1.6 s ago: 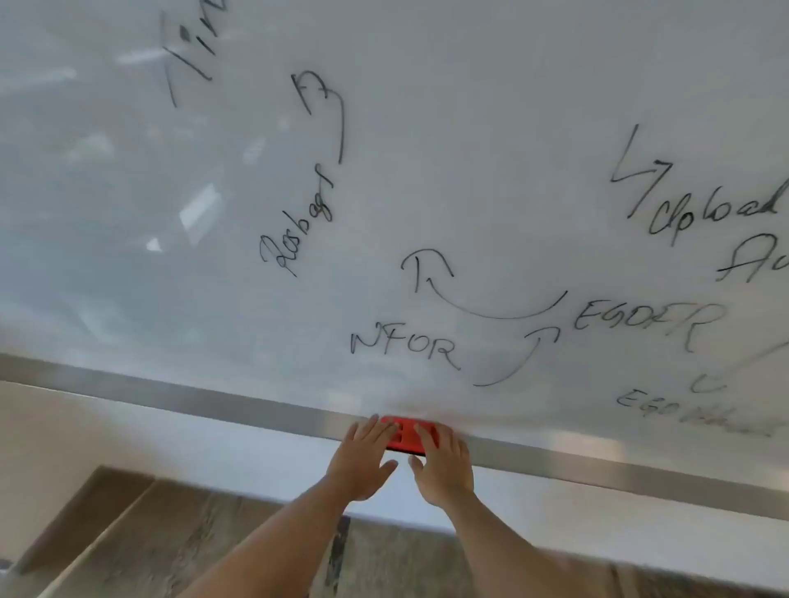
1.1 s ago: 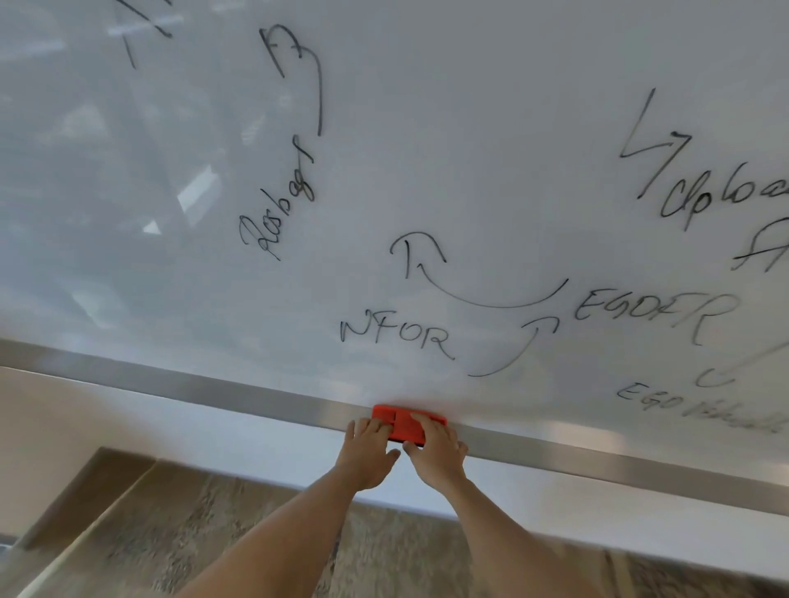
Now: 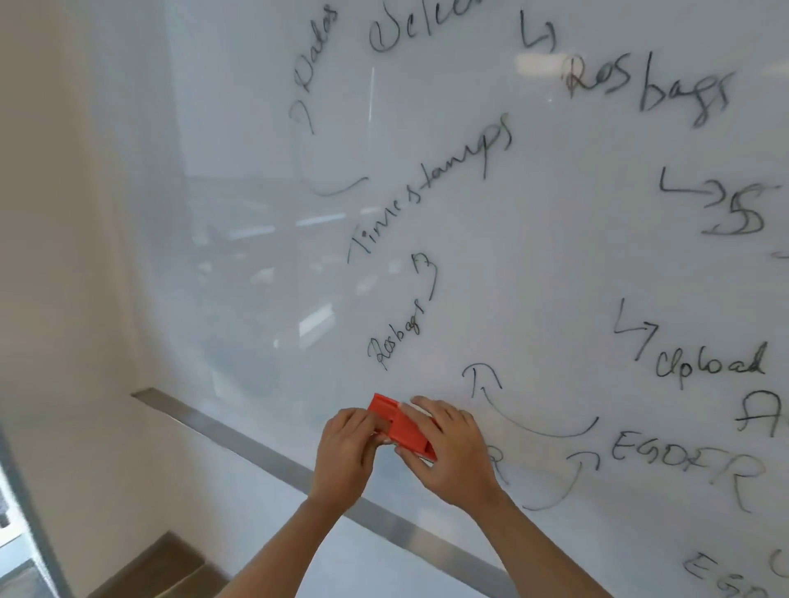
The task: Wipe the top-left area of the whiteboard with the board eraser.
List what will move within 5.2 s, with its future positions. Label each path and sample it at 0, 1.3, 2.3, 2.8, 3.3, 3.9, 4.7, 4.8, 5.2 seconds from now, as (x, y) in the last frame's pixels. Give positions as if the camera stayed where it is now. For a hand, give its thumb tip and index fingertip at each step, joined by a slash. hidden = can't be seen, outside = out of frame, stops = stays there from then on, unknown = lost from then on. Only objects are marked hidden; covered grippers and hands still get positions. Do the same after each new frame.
red board eraser: (406, 427) (345, 208) (324, 212) (313, 187) (304, 163) (297, 148) outside outside outside
left hand: (384, 431)/(386, 428) (316, 230)/(282, 191) (286, 201)/(283, 177) (283, 202)/(283, 177) (283, 207)/(283, 181) (287, 209)/(282, 181) (304, 149)/(280, 116) (308, 120)/(284, 86) (336, 57)/(313, 18)
right hand: (398, 447)/(404, 407) (353, 224)/(338, 194) (337, 219)/(313, 198) (325, 198)/(303, 177) (314, 178)/(291, 156) (310, 165)/(284, 143) outside (341, 8)/outside outside

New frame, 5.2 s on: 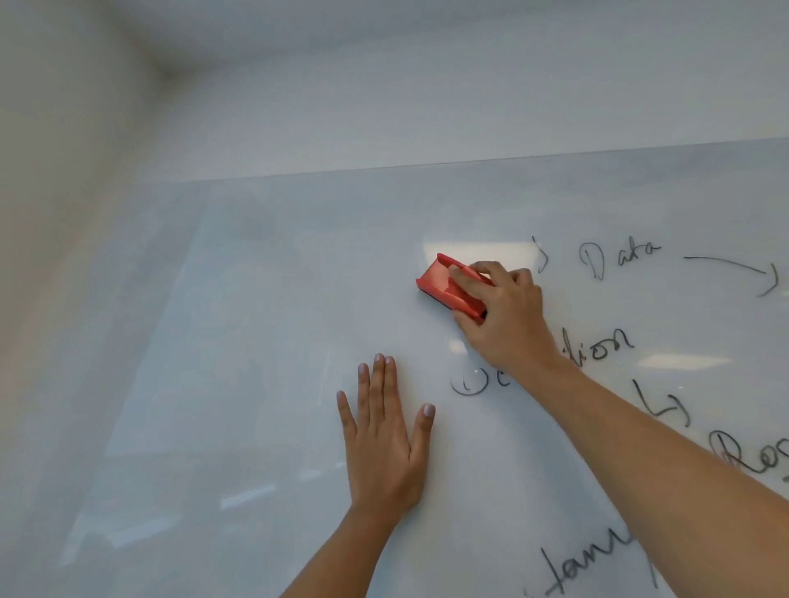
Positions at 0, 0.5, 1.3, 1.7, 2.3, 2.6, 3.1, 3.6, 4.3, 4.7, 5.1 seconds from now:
red board eraser: (457, 289) (503, 259) (499, 390) (475, 389) (515, 395) (631, 314) (653, 307) (633, 266) (540, 274) (578, 265) (674, 231)
left hand: (423, 404)/(385, 356) (416, 404)/(385, 359) (416, 408)/(387, 362) (416, 408)/(386, 362) (420, 408)/(386, 363) (428, 409)/(389, 363) (527, 364)/(490, 315) stops
right hand: (456, 309)/(455, 264) (499, 275)/(507, 231) (519, 417)/(491, 368) (489, 415)/(470, 362) (533, 426)/(511, 372) (632, 336)/(638, 281) (653, 329)/(659, 272) (629, 288)/(637, 236) (546, 292)/(531, 248) (581, 287)/(581, 238) (669, 251)/(695, 200)

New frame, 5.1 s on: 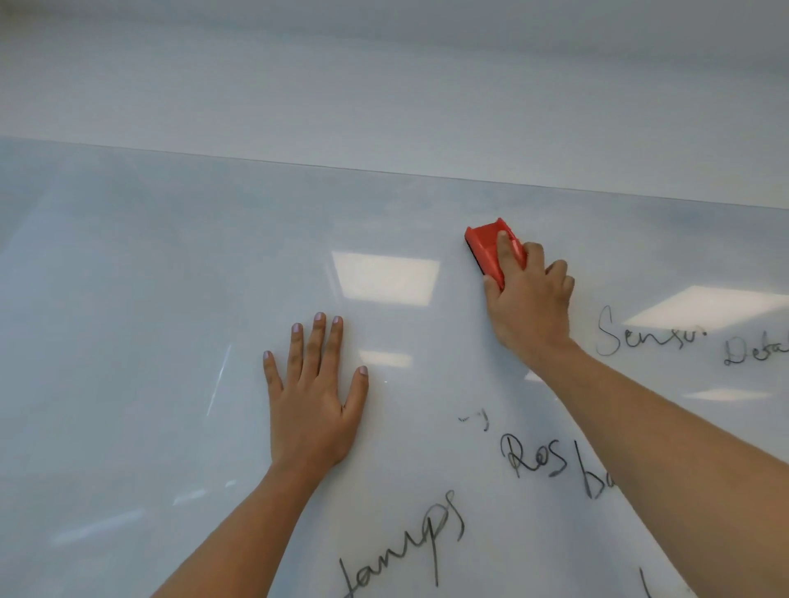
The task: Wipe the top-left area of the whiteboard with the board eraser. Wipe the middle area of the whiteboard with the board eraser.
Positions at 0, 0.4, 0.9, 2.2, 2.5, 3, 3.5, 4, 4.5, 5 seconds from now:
red board eraser: (497, 255) (517, 286) (577, 304) (501, 410) (571, 403) (638, 442) (639, 450) (503, 488) (482, 518) (433, 569)
left hand: (356, 369)/(330, 317) (357, 370)/(330, 319) (357, 372)/(330, 321) (347, 430)/(328, 373) (346, 433)/(325, 375) (345, 440)/(326, 380) (343, 446)/(325, 385) (321, 491)/(318, 425) (291, 518)/(295, 450) (287, 524)/(290, 455)
right hand: (492, 273)/(513, 230) (513, 305)/(523, 259) (566, 320)/(588, 276) (506, 442)/(502, 382) (571, 429)/(579, 373) (623, 466)/(650, 413) (613, 471)/(642, 418) (511, 523)/(509, 457) (484, 555)/(480, 488) outside/(420, 538)

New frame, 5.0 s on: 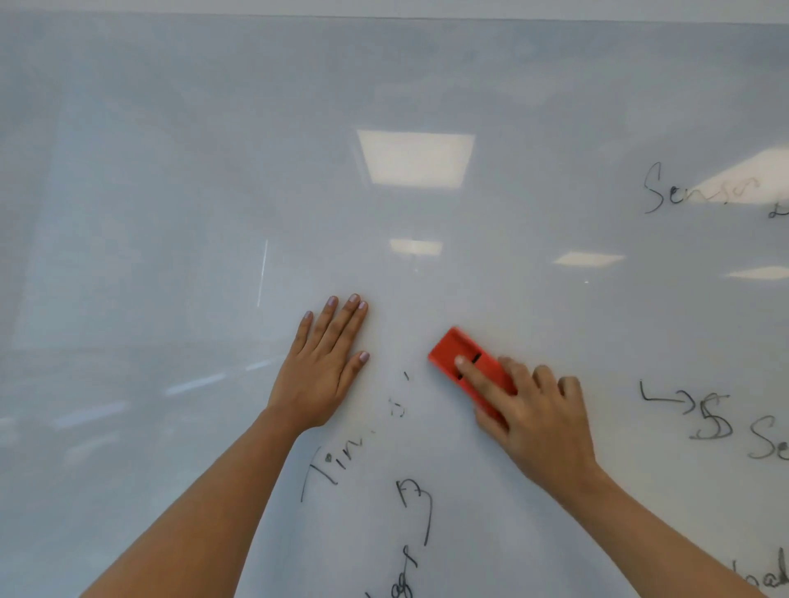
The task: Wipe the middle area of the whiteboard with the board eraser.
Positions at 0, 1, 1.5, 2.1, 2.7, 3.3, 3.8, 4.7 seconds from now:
red board eraser: (475, 375) (405, 423) (366, 461) (340, 475) (414, 499) (429, 556) outside outside
left hand: (362, 349)/(357, 303) (339, 367)/(343, 324) (338, 368)/(343, 325) (336, 370)/(342, 327) (333, 381)/(334, 338) (328, 462)/(325, 411) (327, 466)/(324, 418) (326, 465)/(322, 419)
right hand: (477, 399)/(465, 355) (417, 447)/(395, 408) (386, 487)/(347, 452) (353, 507)/(316, 471) (429, 526)/(396, 487) (442, 580)/(408, 542) outside outside

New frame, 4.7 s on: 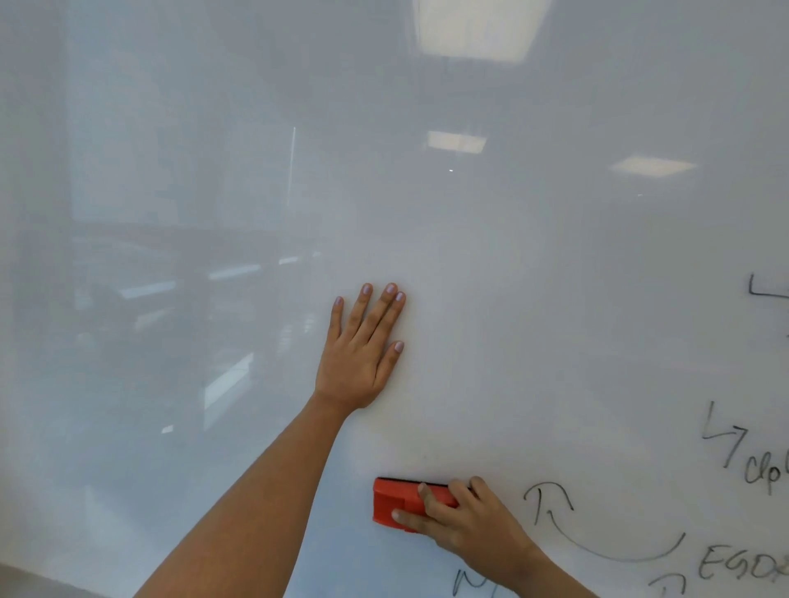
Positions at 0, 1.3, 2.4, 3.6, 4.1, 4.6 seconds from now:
red board eraser: (418, 507) (534, 476) (537, 525) (483, 594) outside outside
left hand: (397, 334)/(392, 291) (436, 440)/(448, 397) (479, 455)/(500, 420) stops
right hand: (439, 534)/(397, 510) (535, 490)/(520, 458) (560, 560)/(527, 517) outside/(469, 594) outside outside

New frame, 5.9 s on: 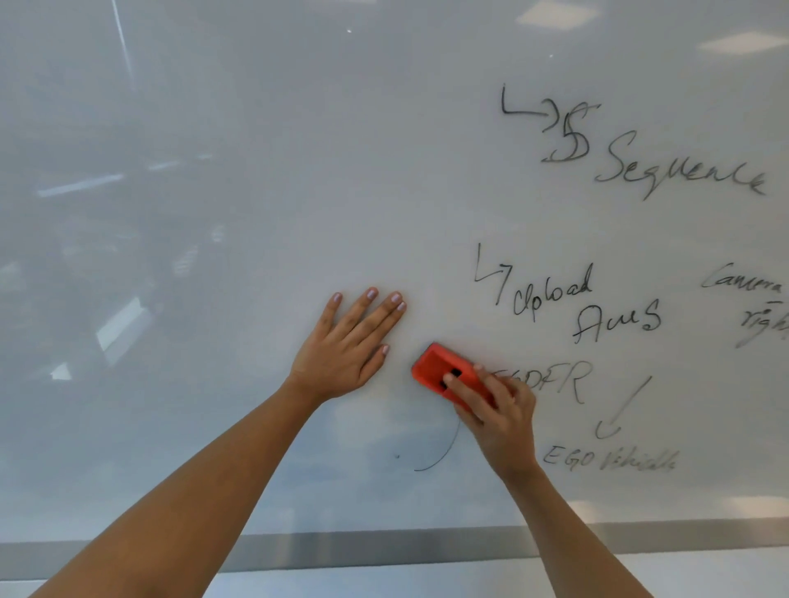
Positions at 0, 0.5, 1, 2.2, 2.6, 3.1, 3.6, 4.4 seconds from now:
red board eraser: (454, 379) (458, 403) (461, 415) (420, 474) (409, 475) (417, 431) (419, 416) (450, 327)
left hand: (383, 338)/(396, 298) (383, 338)/(396, 300) (384, 340)/(397, 300) (384, 339)/(397, 300) (385, 341)/(398, 301) (384, 340)/(395, 301) (383, 340)/(396, 301) (400, 298)/(416, 260)
right hand: (455, 391)/(448, 368) (454, 421)/(457, 392) (436, 428)/(464, 404) (418, 456)/(430, 478) (402, 459)/(418, 484) (392, 443)/(420, 423) (412, 441)/(420, 406) (433, 347)/(451, 316)

